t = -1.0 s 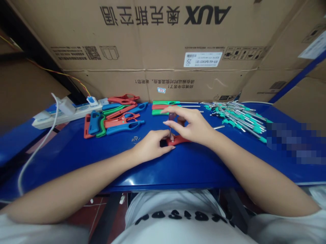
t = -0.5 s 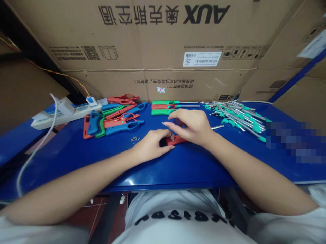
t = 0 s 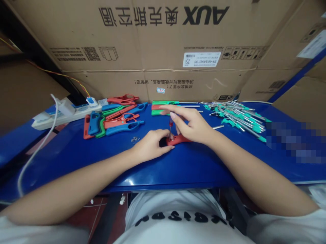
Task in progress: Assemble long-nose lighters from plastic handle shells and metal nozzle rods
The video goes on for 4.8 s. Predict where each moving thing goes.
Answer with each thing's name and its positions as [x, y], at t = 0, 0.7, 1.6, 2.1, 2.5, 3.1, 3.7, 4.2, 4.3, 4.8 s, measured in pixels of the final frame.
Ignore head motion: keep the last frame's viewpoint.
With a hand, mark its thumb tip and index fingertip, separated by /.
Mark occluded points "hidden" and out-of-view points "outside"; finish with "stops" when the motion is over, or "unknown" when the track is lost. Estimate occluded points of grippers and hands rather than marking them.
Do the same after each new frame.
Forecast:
right hand: [171, 116]/[160, 112] [166, 121]/[164, 114] [168, 119]/[160, 112] [169, 121]/[154, 114] [171, 119]/[158, 112] [169, 121]/[161, 120] [165, 123]/[165, 122] [167, 119]/[157, 117] [168, 119]/[158, 116] [167, 125]/[163, 127]

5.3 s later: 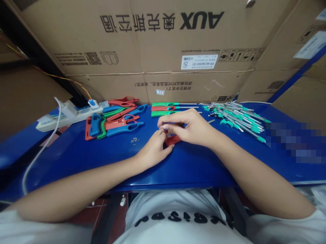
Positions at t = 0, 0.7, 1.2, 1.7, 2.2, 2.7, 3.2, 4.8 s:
red long-nose lighter: [175, 140] [180, 137] [176, 134] [166, 112] [167, 102] stops
small red screwdriver: [166, 130] [175, 117] [216, 111] [217, 112] [213, 112] [212, 117] [211, 124] hidden
left hand: [172, 144]/[171, 142] [165, 144]/[169, 138] [162, 136]/[166, 132] [154, 116]/[155, 113] [158, 105]/[159, 103] [157, 104]/[159, 101] [157, 104]/[156, 101] unknown
right hand: [164, 126]/[161, 131] [173, 110]/[168, 110] [216, 103]/[213, 104] [217, 116]/[213, 116] [212, 115]/[209, 116] [210, 121]/[209, 122] [214, 130]/[209, 129] [211, 123]/[213, 121]

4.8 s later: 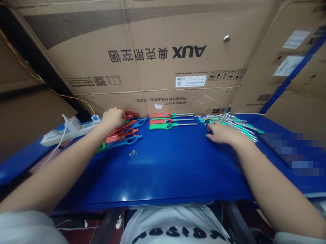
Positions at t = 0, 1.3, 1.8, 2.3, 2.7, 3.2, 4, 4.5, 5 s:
red handle shell half: hidden [176, 142] [176, 140] [182, 122] [180, 152] [177, 156] [176, 153] [173, 152] [169, 149]
red handle shell half: hidden [178, 145] [175, 145] [180, 145] [173, 145] [173, 145] [165, 140] stops
metal nozzle rod with wires: hidden hidden hidden hidden hidden hidden [234, 123] [225, 113] [188, 128]
right hand: [207, 134]/[209, 133] [190, 148]/[193, 146] [188, 139]/[192, 138] [195, 124]/[197, 127] [186, 148]/[193, 149] [184, 151]/[196, 151] [231, 130]/[229, 128] [223, 116]/[222, 114] [188, 130]/[187, 129]

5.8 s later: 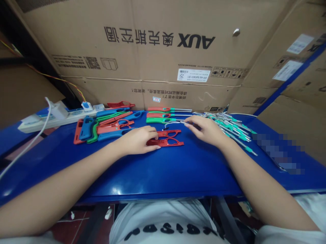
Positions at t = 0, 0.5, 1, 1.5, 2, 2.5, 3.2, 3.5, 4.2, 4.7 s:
metal nozzle rod with wires: [186, 123] [185, 124] [186, 123] [186, 124] [185, 124] [184, 127] [184, 138] [184, 142] stops
left hand: [159, 147]/[156, 142] [164, 147]/[168, 137] [162, 146]/[167, 140] [159, 145]/[163, 143] [162, 140]/[161, 133] [164, 135]/[164, 125] [165, 134]/[164, 135] [163, 139]/[165, 138] [161, 142]/[164, 142] [161, 140]/[162, 141]
right hand: [187, 126]/[184, 124] [186, 126]/[183, 125] [187, 127]/[183, 125] [187, 127]/[184, 125] [186, 127]/[183, 126] [185, 129]/[181, 129] [184, 141]/[185, 140] [184, 145]/[185, 143] [184, 147]/[186, 146] [183, 144]/[184, 146]

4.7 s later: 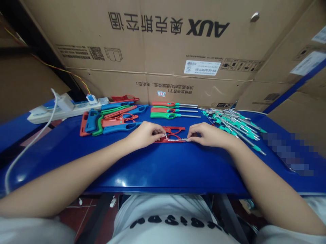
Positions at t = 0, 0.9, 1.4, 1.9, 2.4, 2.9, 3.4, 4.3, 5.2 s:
red handle shell half: [168, 140] [168, 140] [168, 139] [168, 139] [169, 142] [168, 148] [168, 148] [173, 144] [172, 144]
left hand: [165, 135]/[166, 137] [163, 136]/[166, 137] [162, 138]/[164, 142] [159, 146]/[165, 136] [163, 144]/[167, 144] [171, 153]/[177, 145] [171, 153]/[175, 146] [170, 149]/[171, 149] [170, 150]/[171, 151]
right hand: [188, 140]/[188, 142] [188, 140]/[191, 143] [187, 140]/[188, 141] [188, 139]/[189, 140] [189, 142]/[189, 141] [186, 148]/[183, 146] [186, 149]/[186, 149] [184, 147]/[179, 147] [186, 146]/[179, 148]

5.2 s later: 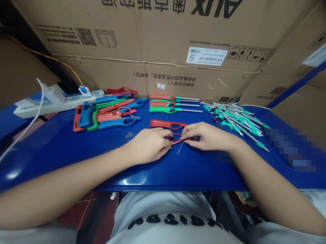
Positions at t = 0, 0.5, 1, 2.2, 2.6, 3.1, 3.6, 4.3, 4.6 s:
red handle shell half: [173, 140] [174, 139] [175, 138] [174, 139] [170, 140] [168, 141] stops
metal nozzle rod with wires: [187, 139] [194, 135] [200, 137] [202, 139] [195, 139] hidden hidden hidden hidden
small green plastic trigger: hidden hidden hidden [197, 129] [183, 131] [176, 137] [178, 138] [177, 138] [176, 138]
left hand: [170, 146]/[172, 147] [172, 145]/[175, 143] [171, 143]/[178, 140] [164, 143]/[173, 135] [168, 143]/[174, 133] [168, 145]/[172, 138] stops
right hand: [187, 142]/[179, 144] [192, 128]/[188, 129] unknown

